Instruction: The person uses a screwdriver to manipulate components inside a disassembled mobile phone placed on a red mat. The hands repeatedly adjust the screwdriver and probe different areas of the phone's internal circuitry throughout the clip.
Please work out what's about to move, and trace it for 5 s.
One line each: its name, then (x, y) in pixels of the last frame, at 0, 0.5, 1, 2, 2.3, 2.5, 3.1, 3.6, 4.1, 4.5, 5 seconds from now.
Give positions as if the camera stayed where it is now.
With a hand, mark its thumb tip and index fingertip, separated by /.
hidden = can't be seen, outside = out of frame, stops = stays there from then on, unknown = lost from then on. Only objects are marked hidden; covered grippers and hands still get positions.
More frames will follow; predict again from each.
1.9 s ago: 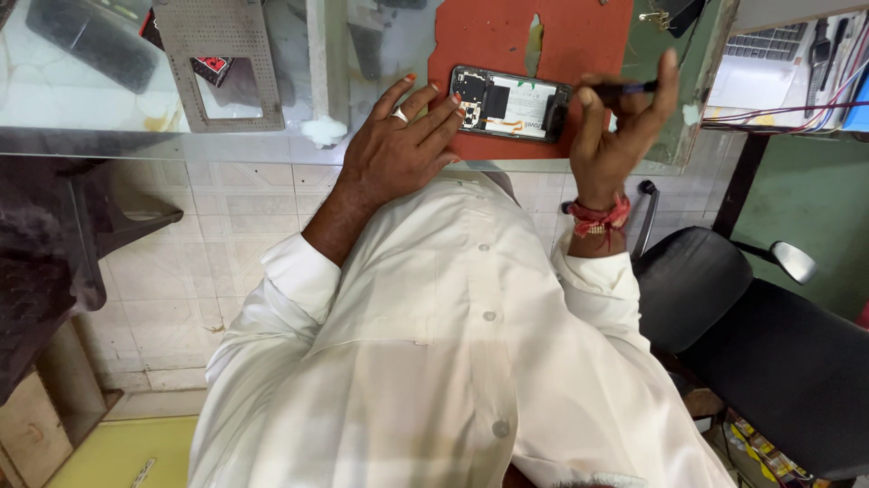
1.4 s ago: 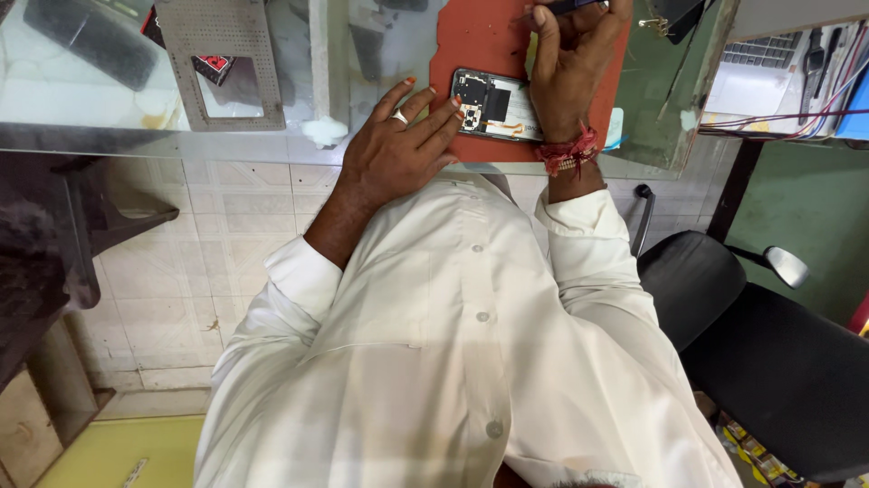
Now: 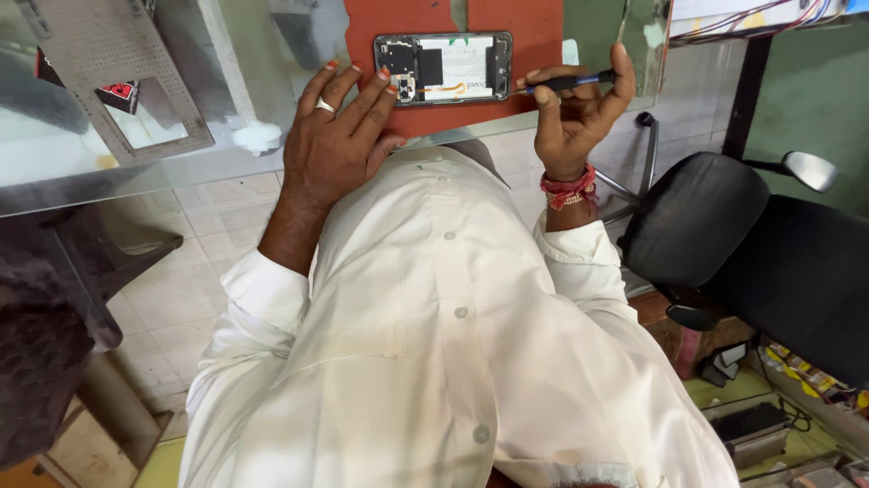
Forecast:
black and blue precision screwdriver: (565, 83) (557, 83) (553, 86) (526, 101) (528, 97) (530, 106) (531, 111) (525, 112) (530, 105) (522, 112) outside
left hand: (406, 139)/(389, 86) (407, 145)/(390, 87) (409, 148)/(390, 90) (409, 148)/(386, 95) (396, 136)/(380, 97) (400, 126)/(377, 56) (409, 119)/(360, 15) (429, 146)/(428, 111) (410, 130)/(394, 103) (394, 128)/(381, 94) (400, 141)/(394, 93)
right hand: (539, 79)/(625, 35) (531, 83)/(609, 36) (521, 79)/(603, 29) (496, 107)/(539, 66) (504, 108)/(546, 64) (505, 112)/(535, 74) (507, 116)/(544, 80) (505, 108)/(518, 79) (512, 95)/(542, 57) (501, 108)/(533, 82) outside

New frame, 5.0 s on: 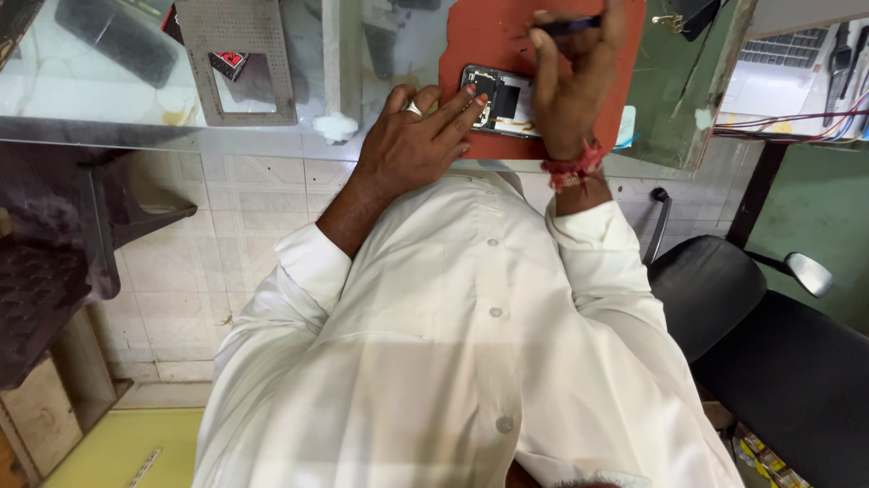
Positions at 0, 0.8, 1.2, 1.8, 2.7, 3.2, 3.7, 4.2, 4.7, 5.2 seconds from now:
black and blue precision screwdriver: (565, 26) (574, 23) (660, 75) (653, 103) stops
left hand: (468, 145)/(478, 100) (476, 148)/(479, 97) (481, 147)/(478, 94) (480, 145)/(482, 84) (482, 149)/(480, 89) (484, 148)/(480, 90) (539, 175)/(556, 117) (552, 171)/(567, 115) stops
right hand: (538, 24)/outside (548, 20)/outside (636, 63)/(741, 45) (627, 96)/(721, 86) (623, 90)/(714, 78) (622, 92)/(711, 81) (620, 89)/(714, 76) stops

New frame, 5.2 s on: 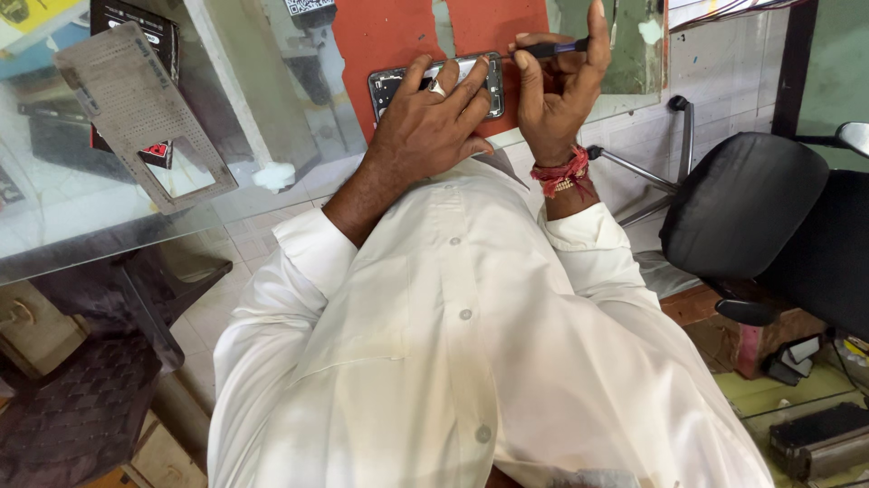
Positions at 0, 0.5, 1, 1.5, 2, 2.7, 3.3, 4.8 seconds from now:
black and blue precision screwdriver: (547, 50) (536, 57) (512, 61) (513, 58) (504, 60) (496, 56) (502, 53) (508, 45)
right hand: (523, 48)/(597, 4) (515, 49)/(570, 7) (498, 58)/(522, 27) (497, 57)/(526, 17) (497, 55)/(512, 14) (494, 46)/(496, 11) (481, 55)/(506, 11) (504, 43)/(515, 2)

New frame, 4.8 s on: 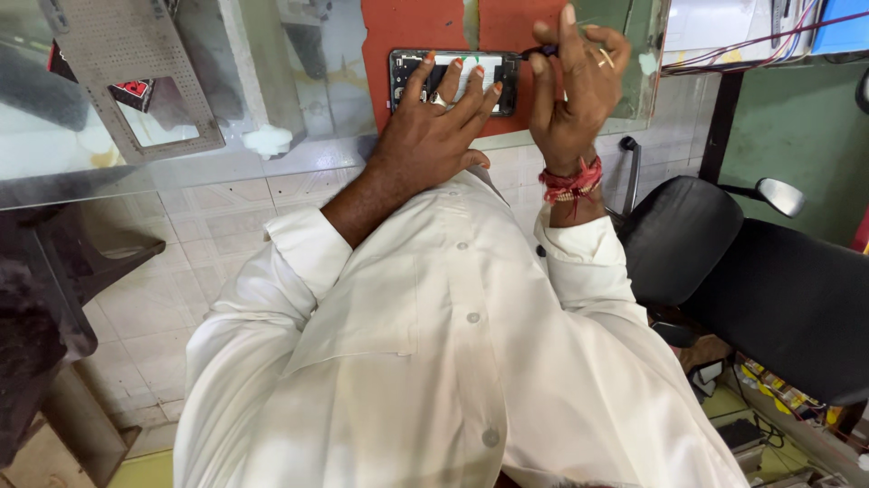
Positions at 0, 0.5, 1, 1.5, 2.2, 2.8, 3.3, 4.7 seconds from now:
black and blue precision screwdriver: (546, 50) (546, 56) (551, 45) (546, 50) (579, 48) (454, 8) (355, 11) (351, 18)
left hand: (484, 169)/(495, 85) (484, 164)/(494, 85) (488, 165)/(496, 83) (488, 164)/(496, 85) (466, 163)/(461, 89) (427, 157)/(407, 115) (426, 162)/(408, 124) (394, 157)/(374, 143)
right hand: (540, 47)/(566, 9) (533, 43)/(564, 17) (538, 42)/(575, 0) (535, 45)/(561, 15) (551, 34)/outside (427, 22)/outside (342, 19)/outside (342, 26)/(339, 8)

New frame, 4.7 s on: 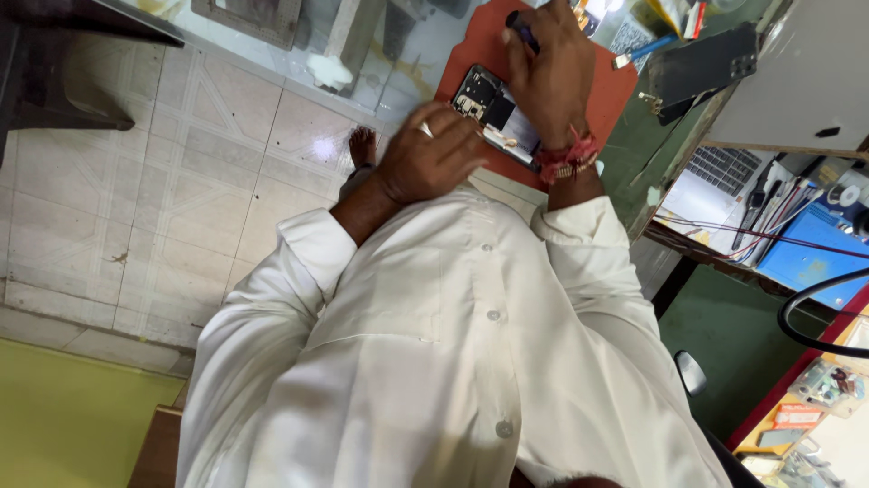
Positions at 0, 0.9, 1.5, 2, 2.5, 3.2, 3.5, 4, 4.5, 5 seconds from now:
black and blue precision screwdriver: (523, 31) (527, 190) (552, 150) (562, 178) (560, 183) (595, 226) (605, 233) (605, 230) (645, 168) (626, 148)
left hand: (485, 160)/(477, 139) (497, 181)/(504, 178) (484, 165)/(489, 169) (486, 164)/(492, 165) (488, 170)/(493, 170) (514, 201)/(519, 199) (529, 206)/(534, 206) (532, 209)/(538, 207) (517, 188)/(514, 175) (506, 159)/(512, 130)
right hand: (509, 32)/(520, 18) (505, 166)/(506, 163) (532, 161)/(533, 139) (558, 185)/(622, 162) (548, 189)/(619, 169) (567, 225)/(658, 231) (576, 232)/(667, 242) (576, 229)/(668, 235) (625, 153)/(722, 156) (607, 133)/(692, 125)

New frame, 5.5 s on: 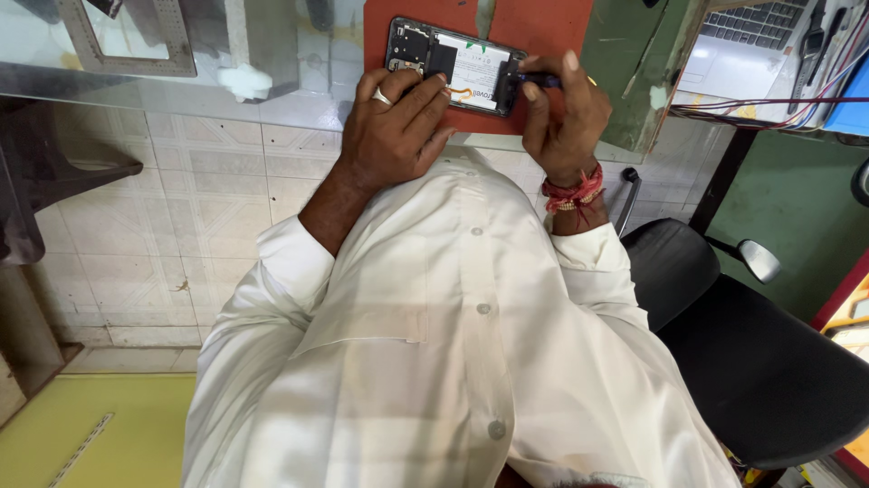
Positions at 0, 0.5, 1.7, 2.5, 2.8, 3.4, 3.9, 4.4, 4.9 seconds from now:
left hand: (451, 128)/(446, 94) (450, 128)/(444, 95) (447, 127)/(441, 97) (450, 127)/(444, 100) (452, 124)/(454, 94) (489, 149)/(497, 84) (490, 152)/(501, 81) (492, 146)/(503, 81) (494, 146)/(504, 86)
right hand: (531, 76)/(570, 44) (523, 72)/(559, 36) (523, 70)/(556, 27) (527, 70)/(542, 35) (523, 68)/(543, 33) (520, 74)/(549, 38) (531, 75)/(559, 27) (535, 67)/(563, 32) (520, 79)/(551, 46)

